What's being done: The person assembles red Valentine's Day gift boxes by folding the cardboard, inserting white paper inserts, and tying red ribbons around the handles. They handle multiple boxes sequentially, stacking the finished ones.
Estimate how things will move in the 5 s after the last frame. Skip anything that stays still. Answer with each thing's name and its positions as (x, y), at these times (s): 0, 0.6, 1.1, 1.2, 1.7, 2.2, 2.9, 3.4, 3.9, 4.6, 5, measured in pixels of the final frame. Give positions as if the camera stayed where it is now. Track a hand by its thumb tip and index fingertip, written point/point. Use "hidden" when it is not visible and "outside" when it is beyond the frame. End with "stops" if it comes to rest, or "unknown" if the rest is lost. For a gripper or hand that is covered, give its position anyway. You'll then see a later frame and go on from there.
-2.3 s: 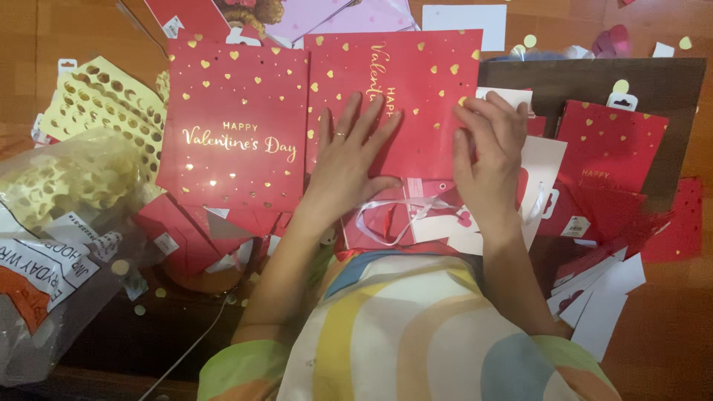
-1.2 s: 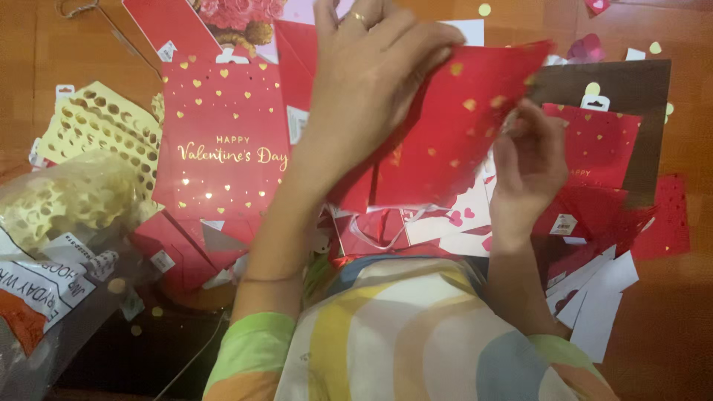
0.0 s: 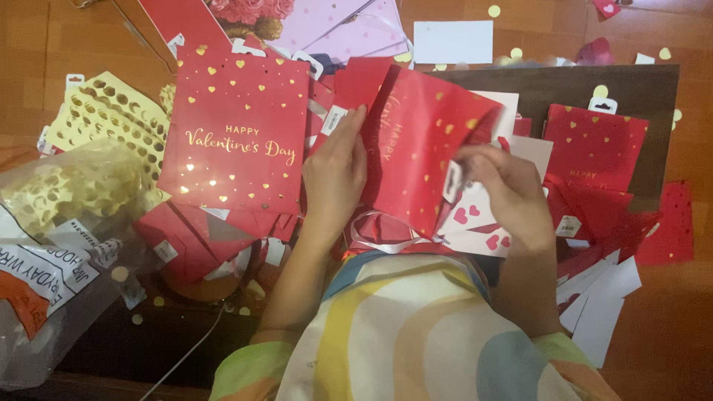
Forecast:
red Valentine's gift bag with gold hearts: (407, 145) (455, 160) (463, 171) (450, 175) (439, 187) (437, 193) (420, 190) (410, 144) (402, 150) (237, 120) (241, 118)
white card insert: hidden hidden hidden hidden hidden hidden hidden (587, 144) (428, 137) (437, 136) (445, 131)
bunch of white ribbons: (381, 232) (381, 232) (381, 232) (381, 232) (381, 232) (381, 232) (381, 232) (381, 232) (381, 232) (381, 232) (312, 210)
left hand: (358, 139)/(358, 108) (370, 169)/(379, 125) (388, 178)/(374, 119) (376, 165)/(348, 94) (384, 188)/(367, 103) (386, 195)/(378, 115) (329, 192)/(324, 99) (338, 154)/(309, 89) (406, 168)/(367, 109) (201, 151)/(144, 140) (314, 169)/(304, 145)
right hand: (472, 159)/(458, 146) (450, 135)/(433, 117) (436, 148)/(421, 131) (433, 151)/(419, 133) (428, 161)/(417, 140) (426, 168)/(416, 146) (419, 179)/(412, 156) (600, 160)/(628, 141) (433, 140)/(450, 111) (447, 135)/(452, 120) (463, 137)/(481, 107)

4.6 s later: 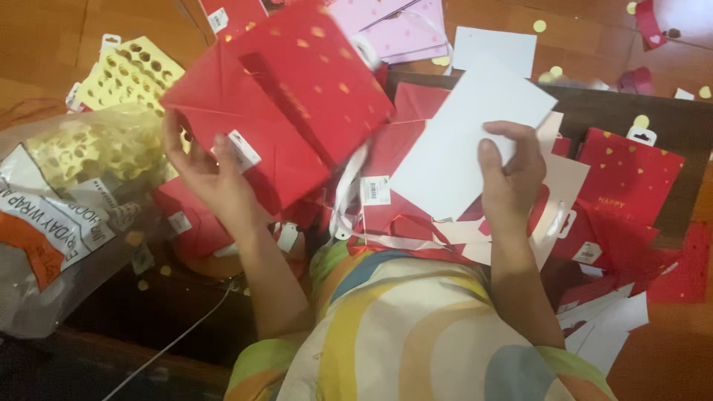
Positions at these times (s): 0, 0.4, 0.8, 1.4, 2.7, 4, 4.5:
white card insert: (474, 143) (480, 138) (621, 142) (606, 134) (485, 22) stops
bunch of white ribbons: (348, 200) (342, 204) (347, 215) (303, 127) (359, 130) stops
cream and red 'Packed with Love' gift bag: (414, 173) (414, 173) (414, 173) (414, 173) (446, 178) (441, 126) (436, 120)
red ribbon handle: hidden hidden (506, 179) (506, 179) (506, 179) (482, 117) (483, 113)
left hand: (233, 134)/(178, 117) (340, 164)/(334, 139) (337, 190)/(341, 154) (273, 116)/(287, 91) (495, 224)/(490, 152) (479, 121)/(482, 110) (484, 107)/(484, 96)
right hand: (481, 142)/(489, 129) (495, 147)/(517, 118) (618, 169)/(696, 142) (615, 151)/(688, 132) (538, 132)/(534, 124) (484, 125)/(496, 116) (478, 140)/(493, 133)

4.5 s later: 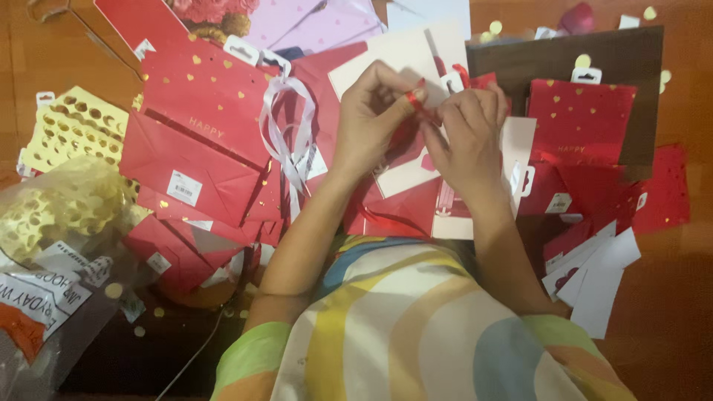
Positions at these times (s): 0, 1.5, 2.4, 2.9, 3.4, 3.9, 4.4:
red ribbon handle: (416, 102) (400, 121) (403, 111) (415, 128) stops
left hand: (417, 95)/(414, 85) (391, 98)/(385, 101) (374, 89)/(376, 94) (402, 105)/(409, 97) (410, 110)/(417, 95) (409, 114)/(414, 78) (408, 119)/(417, 82)
right hand: (425, 126)/(437, 118) (434, 119)/(441, 92) (460, 110)/(458, 98) (426, 93)/(425, 82) (435, 94)/(428, 87) (437, 90)/(432, 83) (457, 73)/(454, 69)

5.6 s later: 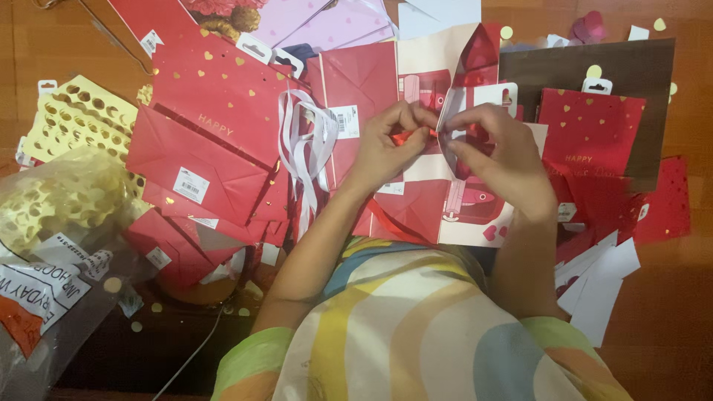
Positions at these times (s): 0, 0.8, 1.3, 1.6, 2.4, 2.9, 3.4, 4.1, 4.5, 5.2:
red ribbon handle: (410, 136) (414, 125) (421, 126) (423, 125) (420, 126) (410, 144) (420, 179) stops
left hand: (423, 131)/(406, 138) (423, 129)/(422, 125) (426, 129)/(418, 130) (429, 129)/(422, 126) (425, 128)/(416, 128) (426, 153)/(414, 149) (386, 121)/(391, 91) (367, 125)/(378, 94) (368, 127)/(385, 101) (384, 123)/(393, 91)
right hand: (454, 146)/(454, 125) (444, 143)/(448, 133) (451, 142)/(456, 132) (457, 140)/(459, 131) (464, 133)/(477, 120) (482, 127)/(493, 99) (489, 116)/(495, 92) (407, 105)/(401, 100) (403, 110)/(407, 106) (460, 82)/(462, 86)

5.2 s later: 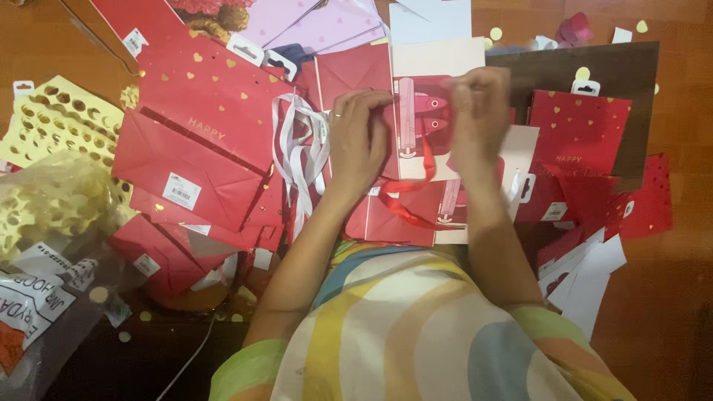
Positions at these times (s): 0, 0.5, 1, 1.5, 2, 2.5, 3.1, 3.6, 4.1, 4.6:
cream and red 'Packed with Love' gift bag: (401, 114) (402, 133) (402, 140) (402, 142) (399, 124) (402, 126) (392, 108) (381, 106) (386, 104) (386, 115)
red ribbon handle: (414, 180) (414, 180) (414, 180) (414, 180) (364, 195) hidden hidden (332, 210) stops
red ribbon handle: hidden hidden hidden hidden hidden hidden (455, 130) (446, 122) (450, 126) (432, 129)
left hand: (383, 125)/(392, 94) (402, 161)/(410, 124) (388, 183)/(407, 147) (391, 177)/(409, 138) (439, 236)/(453, 193) (415, 166)/(419, 126) (427, 163)/(412, 128) (437, 146)/(430, 141) (438, 147)/(431, 142) (422, 133)/(413, 88)
right hand: (459, 84)/(462, 88) (515, 64)/(504, 54) (484, 60)/(482, 51) (502, 42)/outside (486, 113)/(492, 103) (479, 135)/(489, 115) (468, 160)/(462, 155) (457, 152)/(473, 132) (435, 153)/(446, 143) (439, 152)/(444, 144)

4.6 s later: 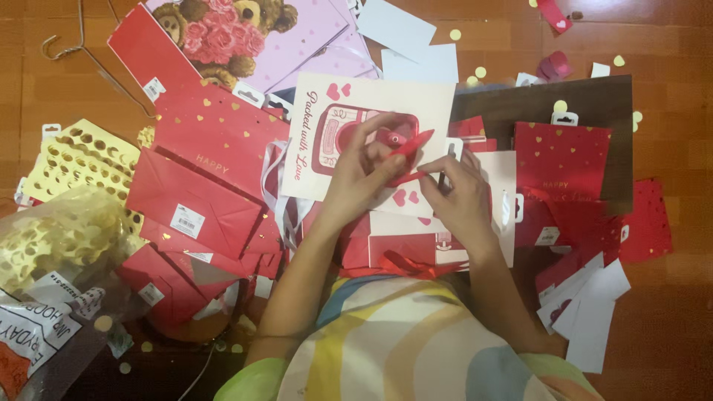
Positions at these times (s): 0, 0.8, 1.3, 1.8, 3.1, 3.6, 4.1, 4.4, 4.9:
red ribbon handle: (410, 154) (406, 143) (407, 145) (396, 138) (396, 147) (394, 150) (393, 153) (392, 153) (427, 194)
left hand: (401, 158)/(392, 119) (381, 155)/(410, 152) (414, 178)/(414, 161) (403, 165)/(406, 154) (398, 132)/(398, 127) (395, 135)/(392, 134) (398, 138)/(394, 140) (397, 134)/(389, 139) (398, 199)/(415, 182)
right hand: (421, 174)/(426, 167) (445, 180)/(449, 133) (429, 174)/(457, 132) (424, 170)/(426, 163) (434, 136)/(428, 118) (416, 140)/(421, 122) (416, 137)/(425, 123) (422, 138)/(427, 128) (445, 136)/(442, 125)

